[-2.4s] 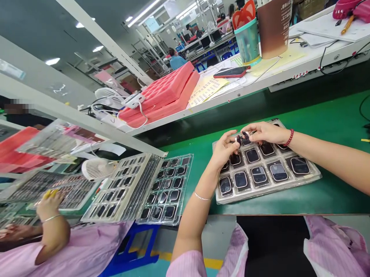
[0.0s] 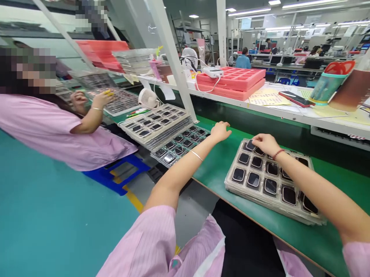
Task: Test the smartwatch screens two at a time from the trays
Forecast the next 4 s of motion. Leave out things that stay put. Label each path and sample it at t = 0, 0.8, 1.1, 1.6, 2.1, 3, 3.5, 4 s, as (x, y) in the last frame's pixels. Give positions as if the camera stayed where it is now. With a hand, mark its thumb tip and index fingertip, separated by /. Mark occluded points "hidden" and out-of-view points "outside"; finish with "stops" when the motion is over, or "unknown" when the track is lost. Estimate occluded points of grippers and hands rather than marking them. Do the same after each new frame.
square black smartwatch: hidden (271, 140) (274, 144) (272, 145) (269, 148) (270, 147) (270, 147) (268, 145)
square black smartwatch: hidden (285, 144) (287, 144) (283, 147) stops
left hand: (229, 132)/(229, 126) (275, 143)/(276, 140) (273, 142)/(277, 137) (273, 145)/(276, 140) (272, 144)/(274, 144) (270, 149)/(275, 145) stops
right hand: (255, 142)/(254, 143) (284, 144)/(284, 142) (288, 146)/(284, 139) (283, 149)/(279, 141) (282, 149)/(278, 146) (279, 151)/(277, 147) stops

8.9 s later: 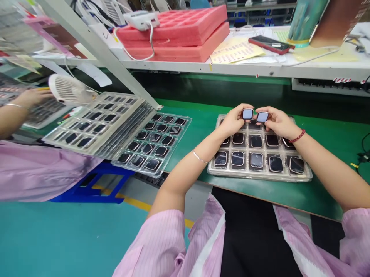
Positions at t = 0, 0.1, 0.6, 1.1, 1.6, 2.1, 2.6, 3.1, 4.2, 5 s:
right hand: (263, 126)/(255, 113) (262, 126)/(255, 113) (260, 123)/(257, 113) (261, 123)/(256, 113) (260, 117)/(258, 116) (259, 120)/(260, 116) (260, 124)/(260, 114) stops

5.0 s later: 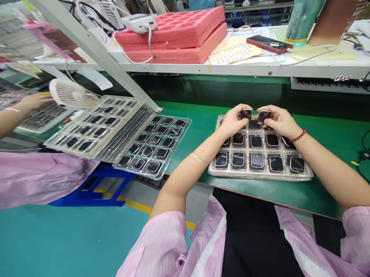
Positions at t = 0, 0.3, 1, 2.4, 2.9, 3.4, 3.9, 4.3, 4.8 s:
square black smartwatch: (246, 115) (246, 114) (240, 102) (249, 116) (250, 117) (248, 117) (250, 116) (248, 116) hidden
square black smartwatch: (265, 116) (264, 116) (277, 103) (265, 117) stops
left hand: (247, 121)/(251, 111) (248, 122)/(251, 111) (235, 96)/(250, 105) (249, 124)/(255, 112) (251, 122)/(256, 112) (252, 121)/(254, 113) (250, 122)/(255, 110) (246, 125)/(252, 109) unknown
right hand: (261, 123)/(257, 112) (261, 124)/(257, 110) (282, 95)/(265, 107) (262, 125)/(258, 115) (262, 123)/(258, 115) (263, 123)/(259, 115) (262, 123)/(259, 115) (263, 124)/(259, 115) (265, 112)/(259, 109)

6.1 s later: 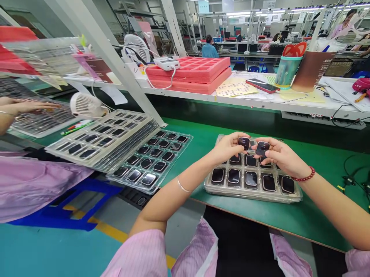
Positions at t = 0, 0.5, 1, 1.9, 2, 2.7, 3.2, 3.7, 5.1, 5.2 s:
square black smartwatch: (244, 143) (215, 170) (239, 150) (244, 139) (243, 139) (247, 142) (251, 143) (252, 143) (238, 144) (239, 144)
square black smartwatch: (262, 148) hidden hidden (258, 142) (257, 143) (256, 143) (255, 144) (255, 145) (251, 145) (250, 144)
left hand: (245, 149)/(250, 139) (229, 164)/(236, 141) (234, 158)/(238, 136) (245, 146)/(248, 136) (245, 146)/(248, 135) (248, 140)/(251, 132) (251, 143)/(251, 137) (252, 143)/(250, 138) (239, 141)/(239, 138) (236, 140)/(237, 135)

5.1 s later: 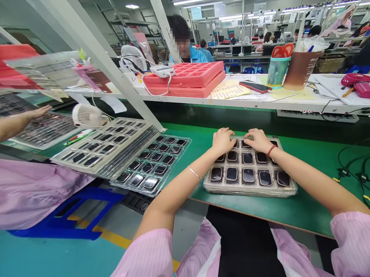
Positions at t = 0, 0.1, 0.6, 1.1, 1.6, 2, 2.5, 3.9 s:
square black smartwatch: hidden hidden (260, 143) (260, 135) (243, 130) (248, 134) (248, 133) (246, 138)
square black smartwatch: (274, 143) (274, 143) (274, 143) (272, 136) (259, 129) (256, 134) (260, 134) (258, 138)
left hand: (235, 140)/(235, 137) (232, 140)/(233, 135) (238, 136)/(244, 134) (261, 138)/(261, 134) (243, 130)/(243, 124) (250, 133)/(249, 128) (248, 138)/(252, 130) (247, 138)/(252, 134)
right hand: (247, 138)/(245, 139) (251, 137)/(246, 137) (266, 131)/(259, 134) (269, 139)/(271, 138) (259, 130)/(257, 125) (258, 136)/(254, 131) (259, 139)/(255, 131) (255, 139)/(254, 136)

